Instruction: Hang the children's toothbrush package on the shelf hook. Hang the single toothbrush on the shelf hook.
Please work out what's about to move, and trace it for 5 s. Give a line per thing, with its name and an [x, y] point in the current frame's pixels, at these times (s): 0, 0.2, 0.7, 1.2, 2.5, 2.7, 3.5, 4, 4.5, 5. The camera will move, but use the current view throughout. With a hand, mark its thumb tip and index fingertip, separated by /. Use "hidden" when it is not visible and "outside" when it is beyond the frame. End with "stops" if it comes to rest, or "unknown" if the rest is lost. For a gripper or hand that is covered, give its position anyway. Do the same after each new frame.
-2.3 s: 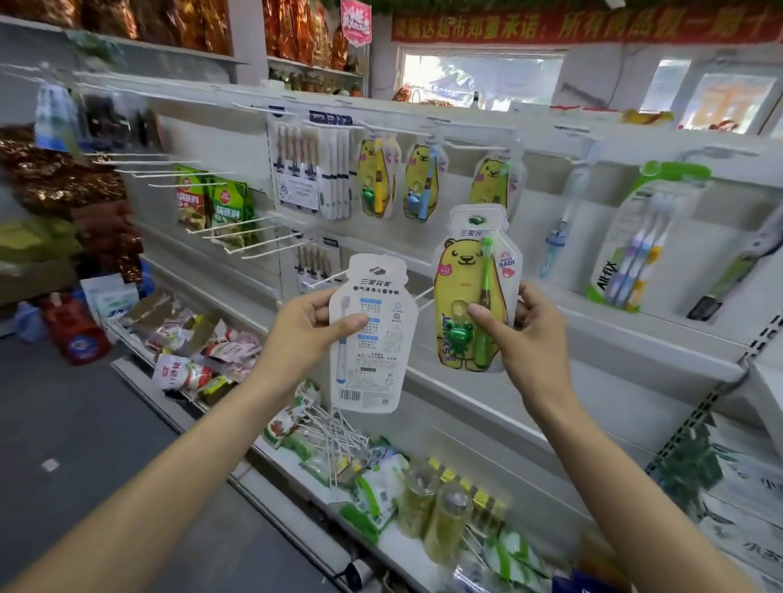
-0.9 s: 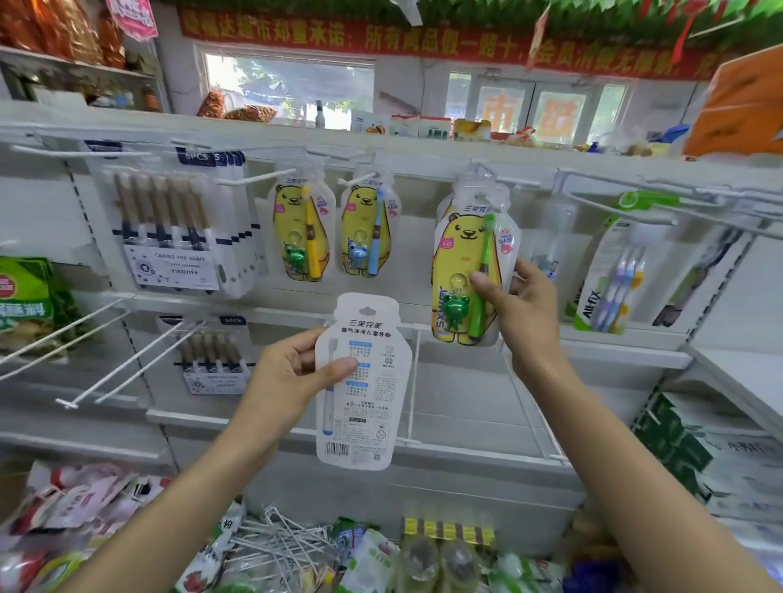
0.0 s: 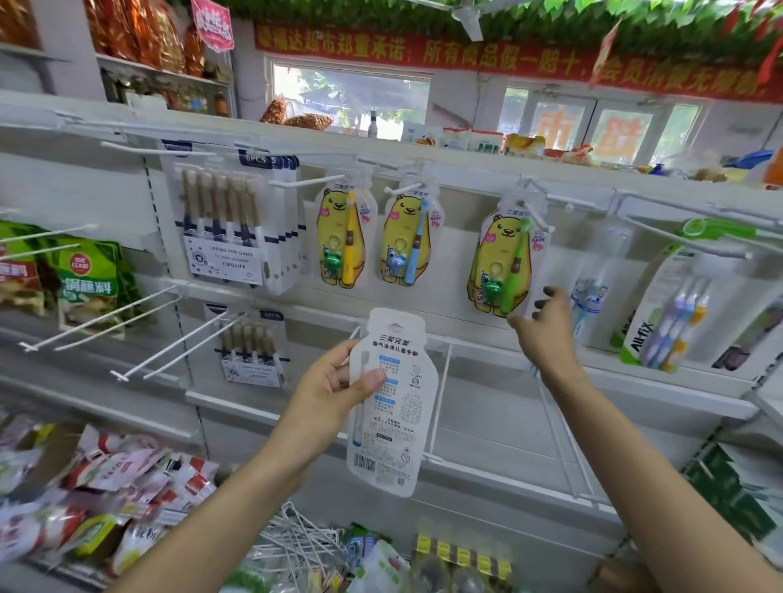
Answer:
green children's toothbrush in yellow bear package: [391, 401] [401, 412] [388, 451] [453, 376] [510, 289] [509, 277] [506, 264] stops
left hand: [383, 376]/[387, 349] [395, 375]/[406, 347] [419, 415]/[442, 439] [391, 449]/[395, 429] [472, 344]/[477, 340] [475, 325]/[475, 324] [473, 309]/[471, 297] [451, 352]/[457, 324] [543, 472]/[565, 412] outside
right hand: [505, 316]/[538, 293] [481, 335]/[487, 314] [404, 410]/[414, 387] [462, 354]/[483, 325] [518, 254]/[535, 238] [516, 242]/[530, 230] [514, 243]/[530, 246] [556, 320]/[571, 300] [643, 504]/[655, 448] outside

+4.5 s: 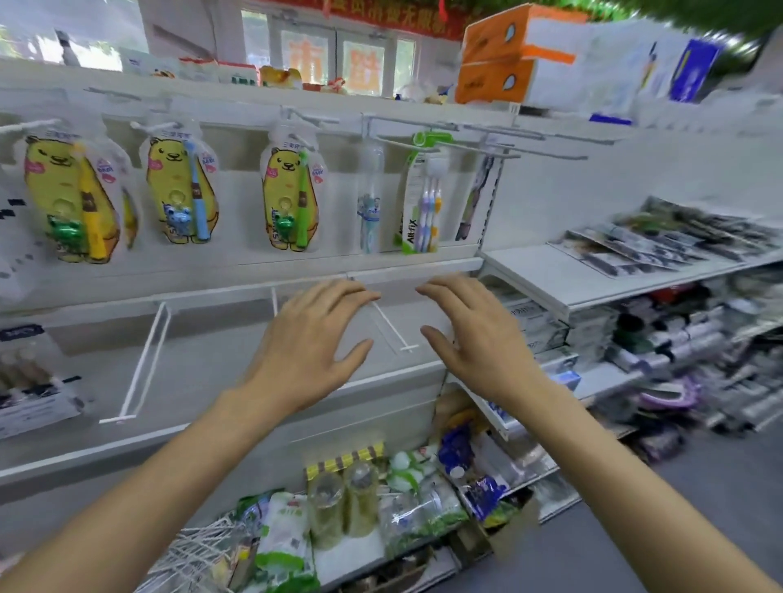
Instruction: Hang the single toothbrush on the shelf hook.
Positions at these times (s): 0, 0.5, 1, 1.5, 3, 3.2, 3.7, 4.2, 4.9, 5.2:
white six-pack of toothbrushes: [608, 248] [608, 248] [608, 248] [608, 248] [618, 252] [620, 252] [603, 230] [585, 244] [569, 368] [558, 439]
single light-blue toothbrush in clear case: hidden hidden hidden [693, 234] [649, 227] [641, 227] [656, 204] [662, 242] [660, 337] [638, 393]
left hand: [367, 339]/[369, 292] [545, 365]/[546, 317] [674, 376]/[669, 334] [668, 315]/[666, 286] [635, 241]/[632, 238] [629, 238]/[631, 229] [611, 230]/[604, 212] [592, 258]/[604, 241] [597, 393]/[575, 379] [602, 488]/[558, 476]
right hand: [427, 328]/[425, 291] [610, 376]/[613, 331] [736, 386]/[738, 343] [714, 336]/[717, 304] [646, 244]/[649, 238] [648, 246]/[642, 235] [664, 223]/[663, 206] [677, 221]/[675, 211] [662, 305]/[652, 295] [641, 354]/[626, 343]

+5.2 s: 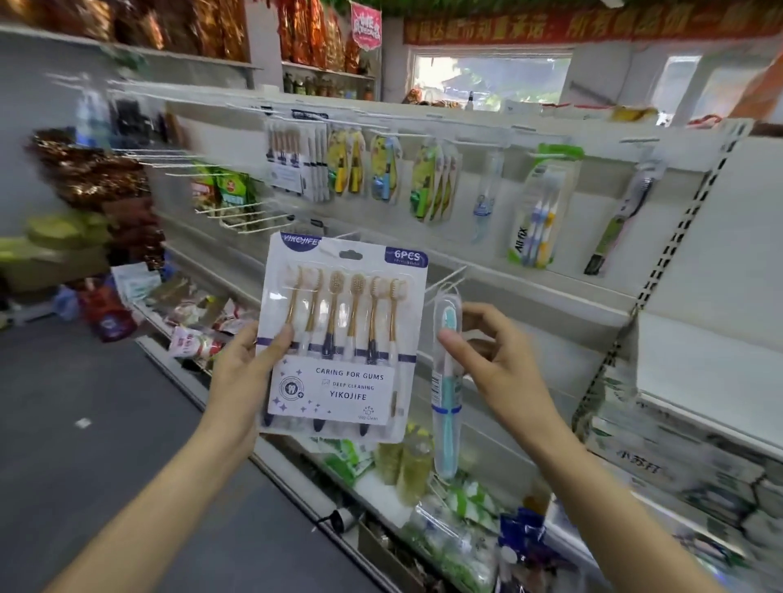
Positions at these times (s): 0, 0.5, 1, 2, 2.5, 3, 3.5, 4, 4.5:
white six-pack of toothbrushes: [343, 337] [264, 317] [244, 255] [205, 197] [213, 157] [226, 148] [248, 150] [273, 149] [280, 150]
single light-blue toothbrush in clear case: [447, 386] [347, 342] [318, 271] [251, 232] [242, 214] [246, 215] [231, 214] [226, 216] [222, 226]
left hand: [291, 329]/[292, 317] [225, 321]/[223, 308] [210, 261]/[207, 252] [184, 194]/[189, 190] [194, 155]/[192, 149] [205, 146]/[205, 141] [226, 146]/[226, 144] [256, 146]/[255, 147] [263, 161]/[254, 154]
right hand: [442, 332]/[442, 318] [339, 296]/[342, 281] [310, 233]/[314, 225] [254, 205]/[268, 203] [245, 187]/[263, 191] [256, 196]/[271, 196] [248, 204]/[258, 199] [252, 213]/[265, 208] [255, 222]/[265, 217]

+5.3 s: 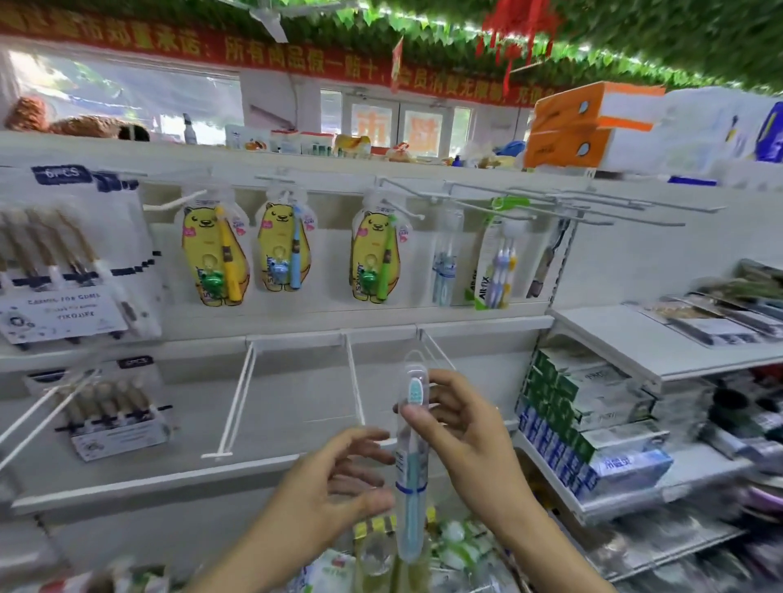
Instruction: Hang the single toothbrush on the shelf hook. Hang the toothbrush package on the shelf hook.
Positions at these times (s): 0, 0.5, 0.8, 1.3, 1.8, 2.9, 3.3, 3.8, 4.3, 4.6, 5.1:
single light-blue toothbrush in clear case: [412, 462] [488, 415] [505, 367] [528, 309] [508, 290] [452, 257] stops
left hand: [403, 506]/[391, 441] [510, 466]/[490, 421] [507, 455]/[502, 416] [531, 402]/[524, 360] [513, 368]/[503, 332] [455, 297]/[445, 286] [445, 334]/[441, 330] [496, 361]/[486, 325] [645, 408]/[632, 362] [740, 427]/[724, 380] outside
right hand: [406, 408]/[408, 385] [487, 366]/[482, 344] [520, 328]/[507, 310] [544, 264]/[534, 255] [523, 249]/[513, 240] [460, 232]/[456, 232] [474, 266]/[477, 253] [550, 357]/[548, 331] [695, 418]/[697, 376] outside outside

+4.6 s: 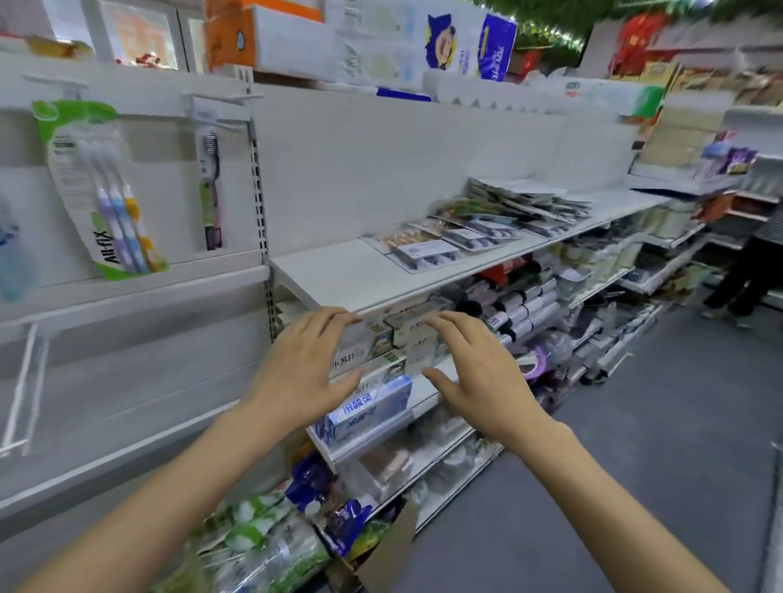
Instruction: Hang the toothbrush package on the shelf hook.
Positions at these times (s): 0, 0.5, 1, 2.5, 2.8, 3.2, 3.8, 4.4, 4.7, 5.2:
white six-pack of toothbrushes: [414, 248] [414, 248] [414, 248] [426, 249] [408, 258] [407, 258] [397, 242] [323, 349] [214, 492] hidden
white six-pack of toothbrushes: [455, 235] [455, 235] [455, 235] [466, 225] [464, 237] [434, 255] [436, 240] [397, 280] [338, 342] [107, 588]
left hand: [362, 369]/[354, 318] [473, 332]/[464, 295] [464, 264]/[452, 244] [429, 242]/[417, 225] [428, 245]/[398, 230] [424, 250]/[390, 226] [430, 262]/[395, 243] [371, 387]/[323, 380] [276, 568]/[182, 586] unknown
right hand: [425, 368]/[429, 318] [537, 345]/[537, 305] [528, 300]/[525, 270] [476, 251]/[473, 240] [477, 262]/[468, 260] [459, 234]/[447, 218] [472, 236]/[464, 219] [439, 272]/[425, 255] [391, 328]/[372, 306] [214, 531]/[183, 485]

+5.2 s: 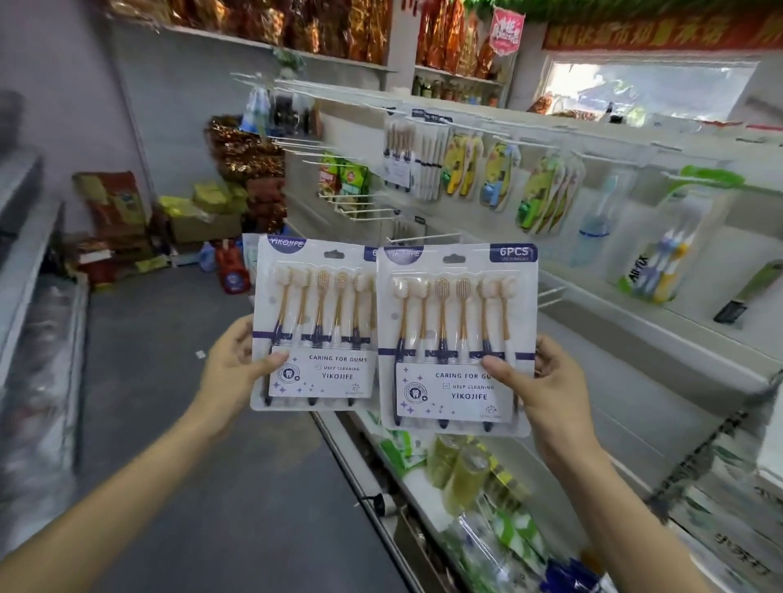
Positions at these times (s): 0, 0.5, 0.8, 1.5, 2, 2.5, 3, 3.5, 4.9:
white six-pack of toothbrushes: [322, 324] [284, 268] [286, 229] [281, 187] [306, 148] [339, 133] [347, 130] [360, 133] [309, 90]
white six-pack of toothbrushes: [456, 340] [378, 278] [359, 234] [345, 202] [353, 190] [383, 206] [366, 201] [367, 208] [353, 165]
left hand: [286, 356]/[277, 318] [260, 303]/[250, 275] [265, 259]/[254, 235] [270, 211]/[265, 197] [302, 171]/[303, 157] [341, 159]/[342, 142] [344, 155]/[348, 139] [360, 155]/[364, 141] [328, 190]/[334, 177]
right hand: [486, 363]/[501, 341] [395, 293]/[413, 274] [374, 249]/[388, 233] [354, 211]/[367, 201] [349, 196]/[372, 196] [376, 215]/[398, 208] [353, 200]/[392, 209] [362, 216]/[380, 211] [352, 167]/[364, 164]

